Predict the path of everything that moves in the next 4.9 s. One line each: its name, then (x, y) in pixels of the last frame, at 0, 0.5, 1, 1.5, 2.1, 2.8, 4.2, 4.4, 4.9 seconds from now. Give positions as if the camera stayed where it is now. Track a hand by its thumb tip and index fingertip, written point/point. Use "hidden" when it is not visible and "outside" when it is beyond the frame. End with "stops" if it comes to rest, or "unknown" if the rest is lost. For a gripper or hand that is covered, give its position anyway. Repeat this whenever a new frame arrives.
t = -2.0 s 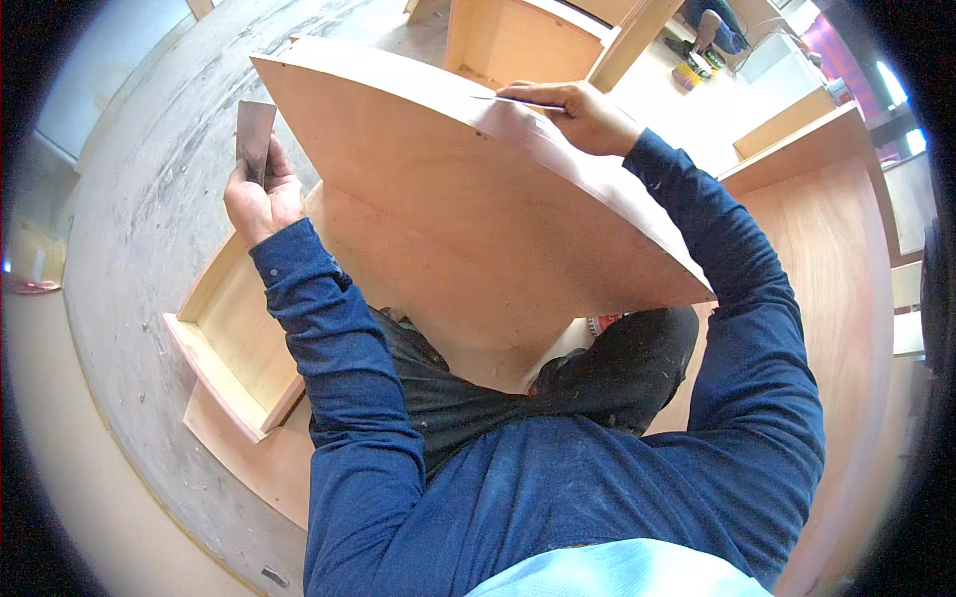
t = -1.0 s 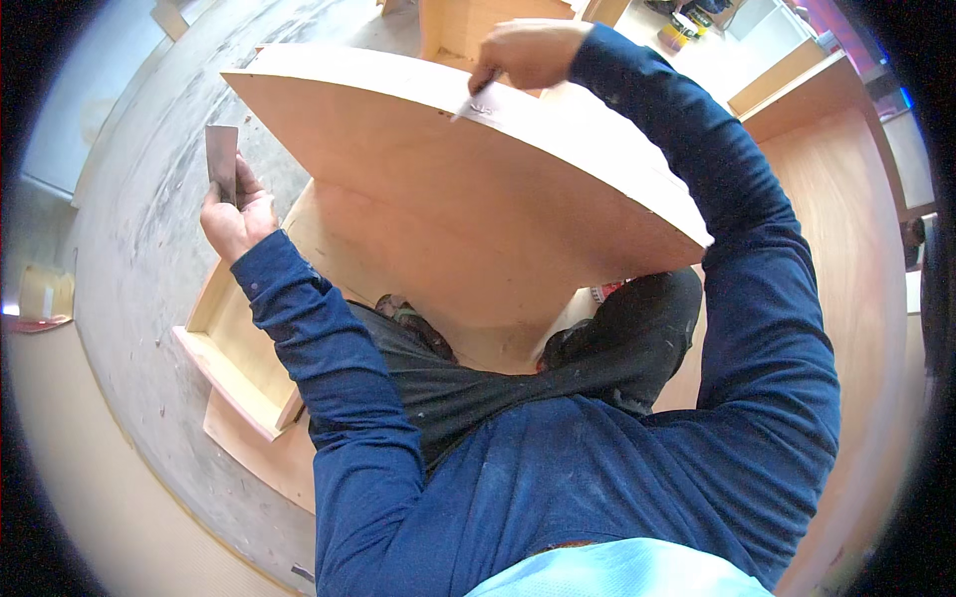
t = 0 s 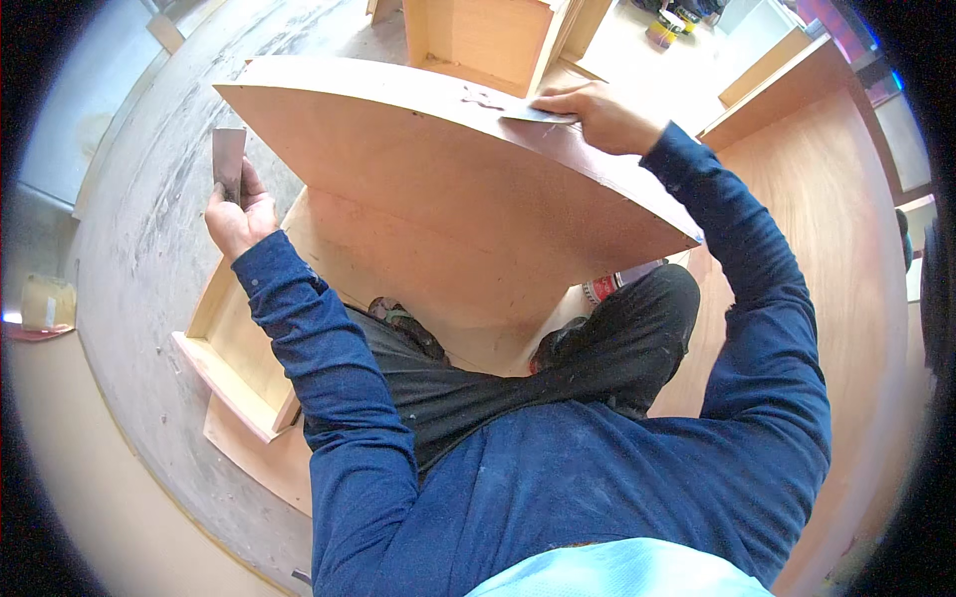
metal putty scraper with dark stains: (227, 160) (229, 158) (228, 157) (231, 153) (237, 150) (229, 156) (249, 135) (248, 138) (238, 149)
metal putty scraper: (538, 115) (377, 70) (483, 91) (573, 116) (583, 111) (495, 112) (526, 116) (540, 137) (677, 203)
left hand: (217, 181)/(225, 165) (217, 182)/(227, 163) (215, 180)/(225, 163) (217, 178)/(228, 161) (223, 175)/(237, 158) (214, 178)/(226, 162) (232, 154)/(245, 139) (233, 160)/(245, 144) (223, 169)/(237, 152)
right hand: (572, 114)/(532, 103) (401, 48)/(364, 62) (522, 59)/(484, 73) (610, 116)/(564, 115) (625, 101)/(566, 96) (540, 85)/(496, 98) (571, 108)/(521, 102) (587, 127)/(540, 124) (710, 197)/(674, 192)

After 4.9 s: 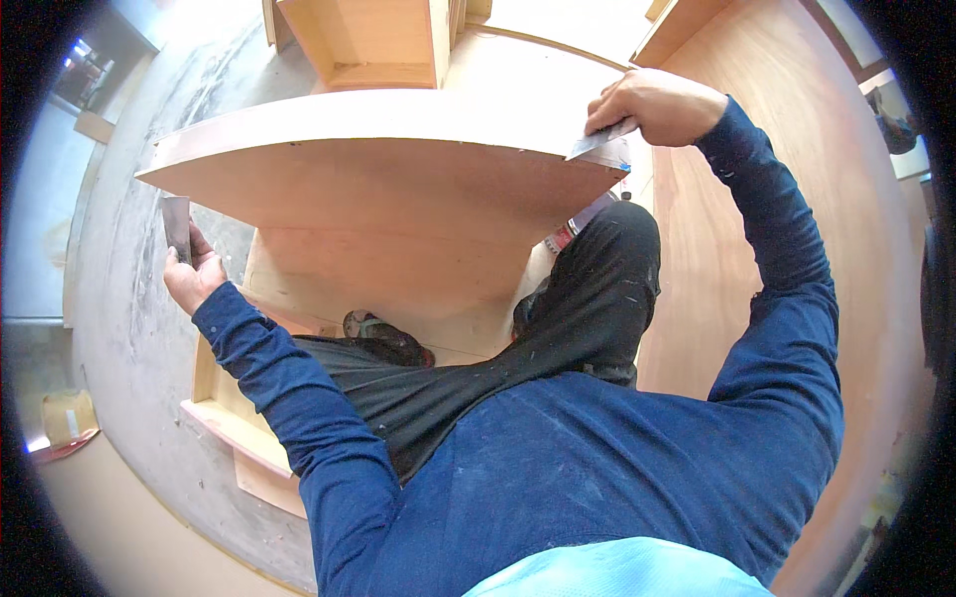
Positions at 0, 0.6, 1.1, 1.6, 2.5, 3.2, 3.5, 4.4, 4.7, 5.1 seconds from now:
metal putty scraper with dark stains: (176, 225) (177, 220) (181, 208) (185, 216) (189, 205) (186, 199) (192, 201) (384, 208) (395, 229) (381, 236)
metal putty scraper: (600, 139) (609, 135) (482, 120) (644, 155) (652, 124) (394, 114) (573, 134) (462, 244) (468, 253) (515, 232)
left hand: (169, 248)/(177, 228) (172, 244)/(180, 225) (175, 229)/(181, 213) (179, 238)/(184, 224) (180, 226)/(188, 211) (174, 222)/(184, 205) (179, 222)/(189, 205) (362, 226)/(391, 205) (378, 239)/(388, 211) (333, 253)/(336, 228)
right hand: (636, 123)/(594, 129) (643, 135)/(604, 118) (522, 97)/(475, 104) (668, 148)/(636, 145) (663, 115)/(636, 103) (441, 84)/(398, 102) (595, 122)/(563, 121) (475, 288)/(443, 245) (479, 298)/(451, 265) (545, 245)/(515, 203)

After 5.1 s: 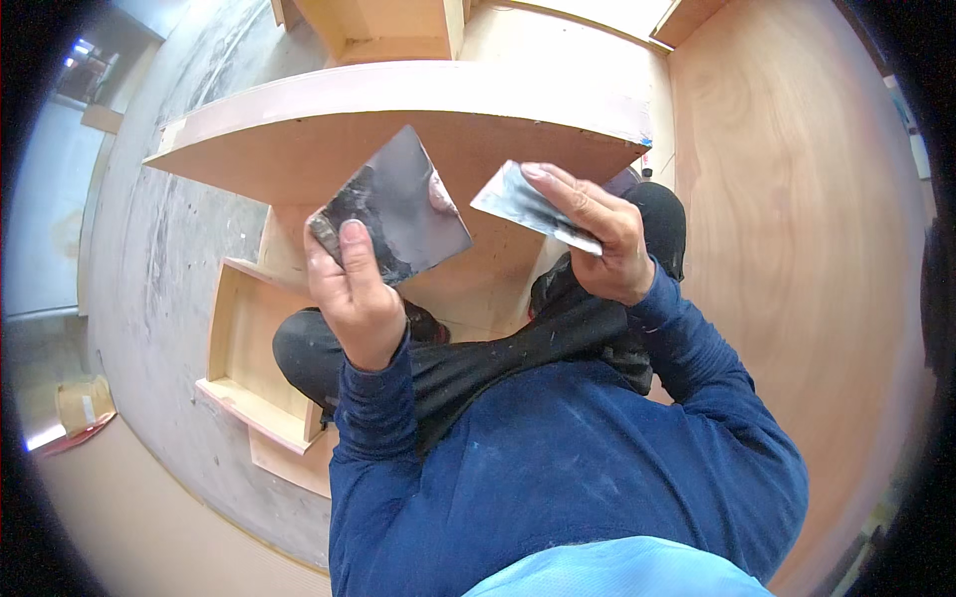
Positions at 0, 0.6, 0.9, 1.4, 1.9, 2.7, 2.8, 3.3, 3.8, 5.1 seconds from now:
metal putty scraper with dark stains: (394, 209) (331, 201) (325, 214) (324, 208) (324, 211) (431, 201) (423, 211) (344, 238) (345, 244) (356, 227)
metal putty scraper: (533, 206) (624, 124) (643, 150) (534, 90) (649, 126) (496, 228) (494, 238) (572, 209) (616, 183) (524, 90)
left hand: (345, 227)/(348, 201) (284, 233)/(283, 206) (282, 232)/(286, 207) (289, 223)/(294, 203) (293, 223)/(292, 210) (417, 225)/(439, 207) (406, 229)/(417, 207) (304, 249)/(322, 221) (309, 256)/(321, 230) (318, 239)/(325, 216)
right hand: (564, 219)/(533, 176) (636, 162)/(615, 132) (660, 173)/(634, 150) (563, 74)/(523, 73) (666, 130)/(640, 125) (508, 273)/(489, 240) (496, 276)/(478, 246) (561, 240)/(557, 210) (588, 201)/(614, 171) (563, 69)/(520, 77)

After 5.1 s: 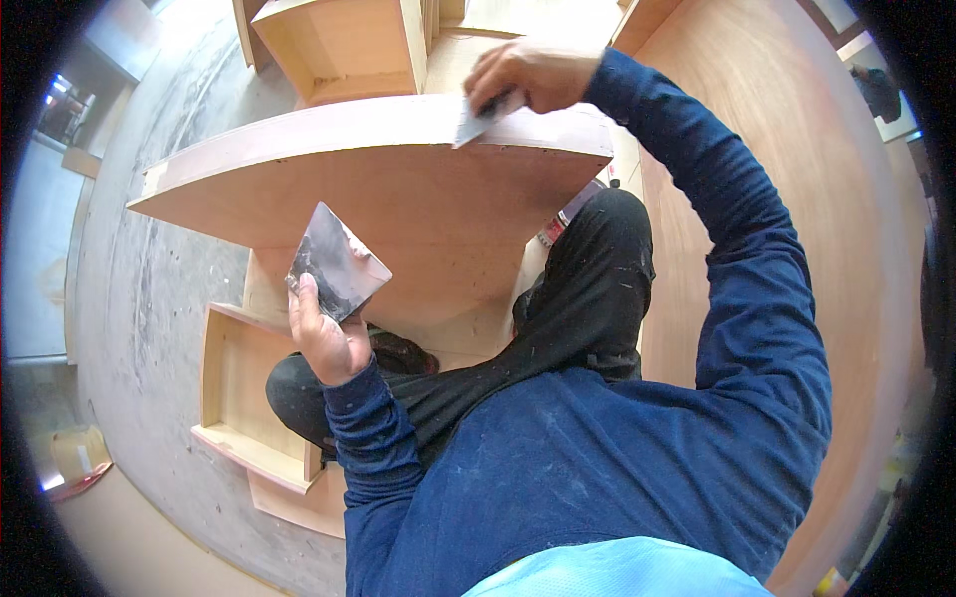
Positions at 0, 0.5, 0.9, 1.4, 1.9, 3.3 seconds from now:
metal putty scraper with dark stains: (336, 263) (349, 260) (386, 256) (396, 265) (358, 260) (336, 276)
metal putty scraper: (484, 116) (628, 140) (614, 171) (449, 259) (475, 218) (399, 249)
left hand: (301, 277)/(305, 255) (313, 274)/(317, 250) (352, 263)/(363, 242) (379, 277)/(379, 252) (328, 282)/(331, 265) (329, 286)/(315, 277)
right hand: (519, 92)/(479, 104) (658, 138)/(624, 134) (624, 202)/(618, 162) (460, 282)/(446, 259) (496, 230)/(467, 198) (417, 272)/(388, 255)

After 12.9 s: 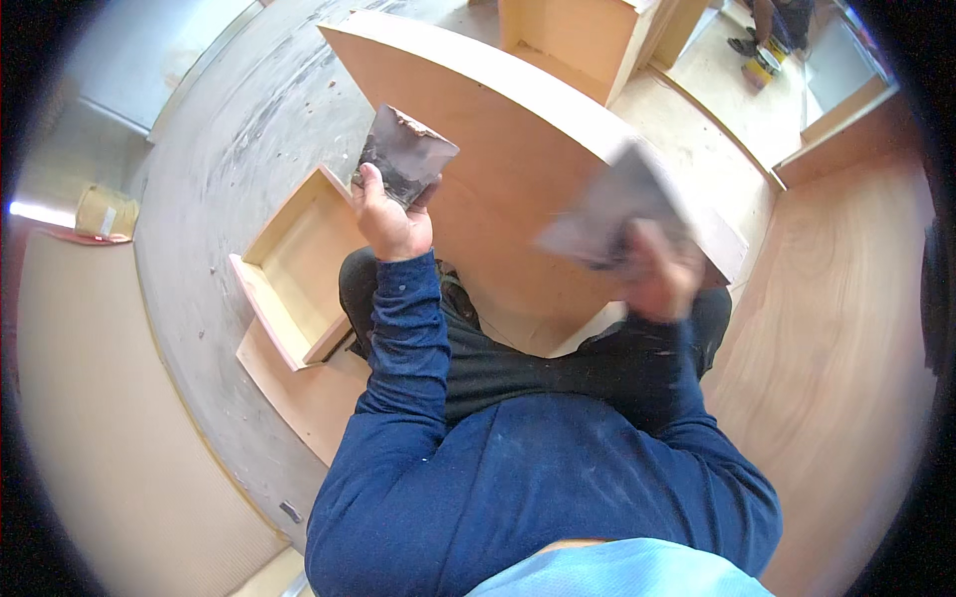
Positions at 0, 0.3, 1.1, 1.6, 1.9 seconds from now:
metal putty scraper with dark stains: (405, 154) (410, 174) (469, 191) (477, 249) (446, 211)
metal putty scraper: (615, 213) (506, 235) (529, 221) (542, 176) (544, 158)
left hand: (368, 166)/(375, 148) (371, 180)/(372, 162) (442, 190)/(439, 182) (450, 225)/(449, 218) (400, 222)/(419, 205)
right hand: (646, 234)/(647, 219) (517, 240)/(513, 222) (537, 226)/(535, 214) (556, 181)/(553, 167) (556, 164)/(553, 150)

